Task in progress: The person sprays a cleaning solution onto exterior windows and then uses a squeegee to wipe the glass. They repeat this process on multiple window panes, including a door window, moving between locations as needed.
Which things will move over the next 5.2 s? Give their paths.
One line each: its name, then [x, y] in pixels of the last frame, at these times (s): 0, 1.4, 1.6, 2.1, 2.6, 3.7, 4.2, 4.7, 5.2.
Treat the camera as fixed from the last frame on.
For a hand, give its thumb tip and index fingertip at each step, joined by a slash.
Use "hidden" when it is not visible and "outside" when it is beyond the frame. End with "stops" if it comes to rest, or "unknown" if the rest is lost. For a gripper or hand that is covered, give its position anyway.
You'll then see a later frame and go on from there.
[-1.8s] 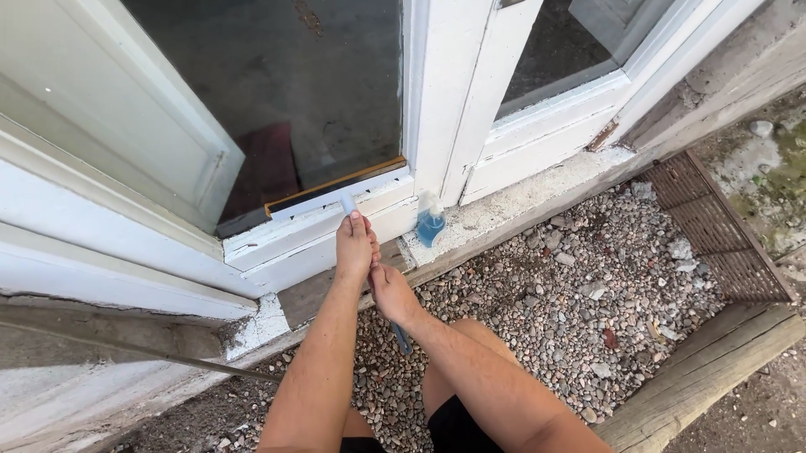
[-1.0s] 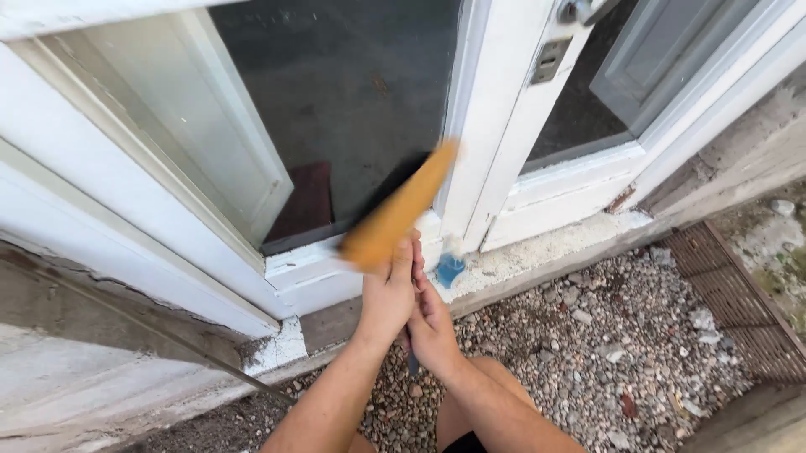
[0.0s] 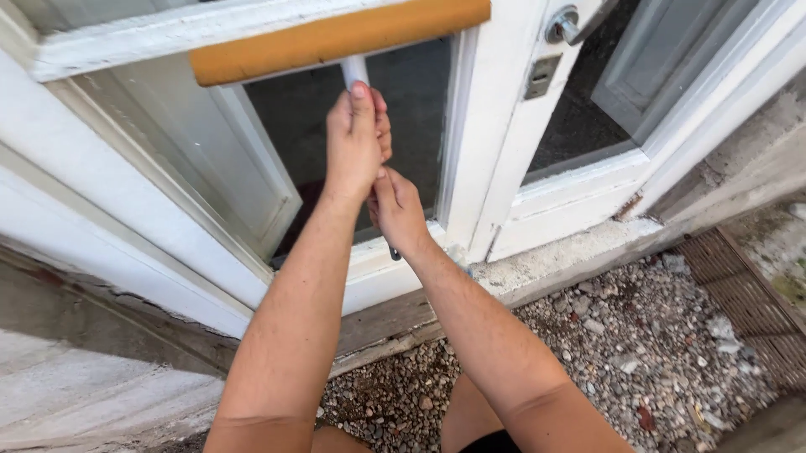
orange squeegee with grey handle: [349, 45] [377, 209] [383, 226] [384, 239] [285, 122] [321, 232] [333, 260] [336, 264] [352, 308]
left hand: [355, 83]/[384, 110] [382, 222]/[397, 241] [388, 238]/[401, 256] [390, 255]/[405, 273] [295, 167]/[316, 178] [323, 250]/[342, 263] [338, 276]/[356, 290] [341, 285]/[358, 299] [354, 327]/[374, 340]
right hand: [380, 169]/[371, 200] [395, 270]/[387, 297] [401, 284]/[394, 311] [403, 302]/[397, 329] [328, 239]/[323, 269] [348, 293]/[339, 316] [361, 319]/[354, 344] [363, 337]/[360, 352] [453, 273]/[461, 267]

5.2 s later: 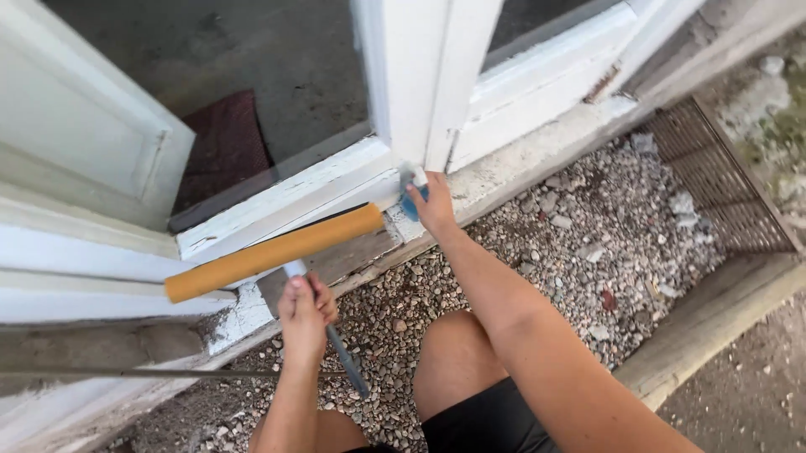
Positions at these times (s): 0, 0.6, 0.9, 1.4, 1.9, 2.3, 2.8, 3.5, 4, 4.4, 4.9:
orange squeegee with grey handle: [286, 255] [229, 283] [212, 294] [201, 281] [176, 119] outside [196, 70] outside outside [128, 19] [142, 31]
blue spray bottle with white trigger: [413, 194] [327, 92] [306, 73] [317, 79] [407, 231] [385, 250] [386, 248] [384, 254] stops
left hand: [292, 277]/[320, 288] [245, 304]/[280, 308] [228, 310]/[265, 314] [220, 304]/[242, 293] [205, 155]/[246, 170] [112, 20]/[181, 46] [218, 105]/[258, 132] [125, 11]/[172, 52] [127, 13]/[183, 49] [164, 73]/[206, 102] [174, 82]/[213, 110]
right hand: [409, 189]/[419, 180] [284, 66]/[274, 29] [246, 31]/[255, 13] [261, 39]/[270, 30] [393, 202]/[394, 189] [369, 227]/[370, 205] [369, 231]/[369, 213] [364, 235]/[366, 234] [364, 239]/[361, 229] [364, 241]/[363, 233] [364, 239]/[362, 224]

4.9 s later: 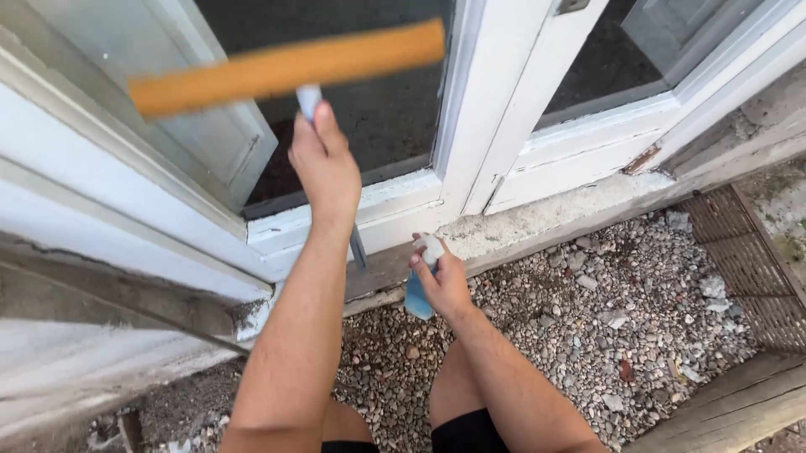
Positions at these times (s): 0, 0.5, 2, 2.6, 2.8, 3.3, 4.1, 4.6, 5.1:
orange squeegee with grey handle: [302, 72] [291, 55] [290, 150] [239, 156] [235, 146] outside [324, 176] [333, 194] [340, 208]
blue spray bottle with white trigger: [422, 279] [422, 282] [416, 160] [404, 121] [410, 128] [400, 271] [401, 284] stops
left hand: [316, 110]/[330, 134] [307, 95]/[318, 111] [308, 176]/[323, 188] [259, 177]/[281, 200] [254, 168]/[280, 183] [249, 24]/[292, 52] [335, 188]/[346, 204] [344, 207]/[355, 225] [348, 223]/[363, 240]
right hand: [411, 260]/[411, 248] [412, 265]/[414, 246] [398, 120]/[401, 102] [382, 63]/[392, 61] [391, 75]/[397, 62] [392, 244]/[390, 225] [400, 259]/[399, 240] [401, 260]/[398, 246] [404, 264]/[402, 247]

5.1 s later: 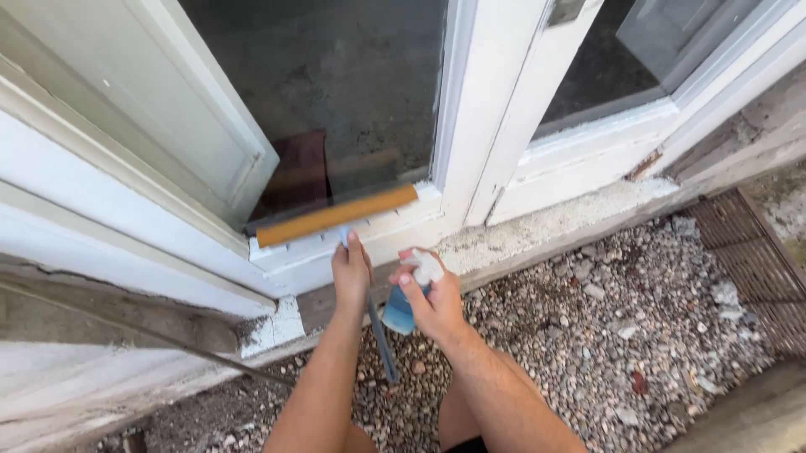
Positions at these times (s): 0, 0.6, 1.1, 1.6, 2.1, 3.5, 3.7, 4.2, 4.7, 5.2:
orange squeegee with grey handle: [340, 219] outside [331, 47] [362, 176] [367, 199] hidden hidden hidden hidden hidden
blue spray bottle with white trigger: [407, 294] [400, 305] [407, 297] [444, 289] [449, 285] hidden hidden hidden outside [521, 237]
left hand: [348, 234]/[364, 250] [237, 6]/[275, 41] [340, 70]/[362, 93] [366, 187]/[382, 198] [373, 211]/[387, 226] unknown
right hand: [403, 272]/[401, 256] [396, 290]/[390, 273] [405, 282]/[400, 262] [441, 275]/[434, 256] [449, 262]/[443, 253] unknown

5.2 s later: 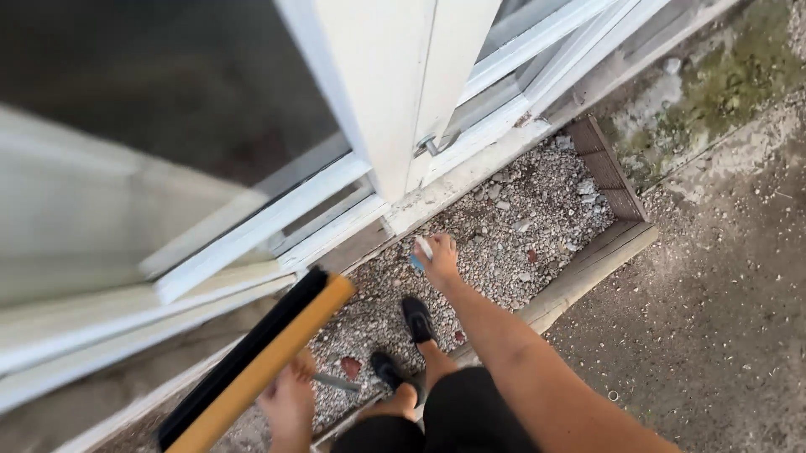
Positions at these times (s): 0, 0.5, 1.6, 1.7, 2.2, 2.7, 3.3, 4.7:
orange squeegee with grey handle: [263, 366] [288, 338] [281, 338] [248, 338] outside outside outside [213, 229]
blue spray bottle with white trigger: [421, 254] [411, 210] [395, 214] stops
left hand: [288, 349]/[294, 376] [314, 339]/[315, 327] [298, 340]/[318, 358] [250, 363]/[296, 375] outside outside outside [188, 257]/[226, 267]
right hand: [416, 247]/[422, 244] [411, 208]/[415, 205] [323, 374]/[322, 382] [308, 371]/[303, 383] [122, 313]/[129, 334] [74, 239]/[80, 261] [143, 253]/[141, 267] [260, 272]/[254, 278]

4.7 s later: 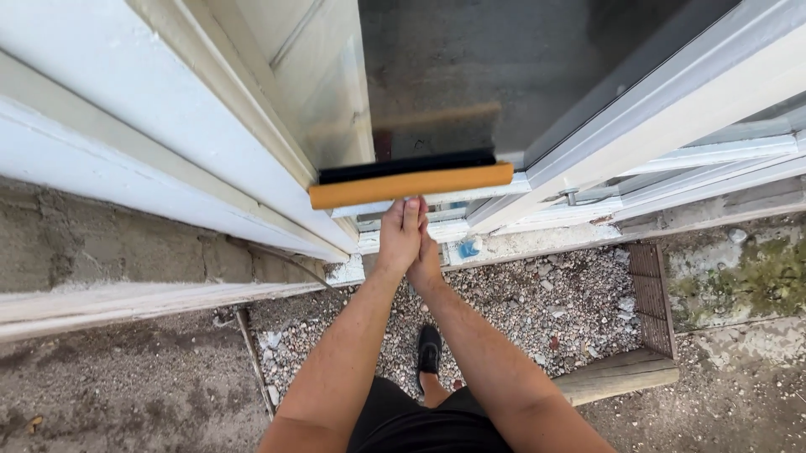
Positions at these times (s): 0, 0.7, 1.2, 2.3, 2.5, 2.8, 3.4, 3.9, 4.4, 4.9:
orange squeegee with grey handle: [411, 185] [407, 200] [515, 114] [519, 64] [497, 101] [484, 135] [469, 175] [458, 193] [457, 193] [470, 214]
left hand: [411, 195]/[425, 216] [410, 218]/[425, 236] [537, 146]/[550, 166] [544, 97]/[548, 130] [520, 126]/[526, 156] [497, 154]/[505, 178] [476, 186]/[483, 213] [465, 204]/[474, 226] [464, 208]/[474, 230] [482, 231]/[484, 258]
right hand: [409, 235]/[393, 238] [417, 253]/[402, 253] [509, 185]/[493, 157] [516, 153]/[485, 166] [495, 175]/[471, 187] [488, 192]/[468, 204] [472, 213]/[452, 223] [464, 233]/[447, 237] [460, 239]/[441, 245] [471, 261]/[451, 265]

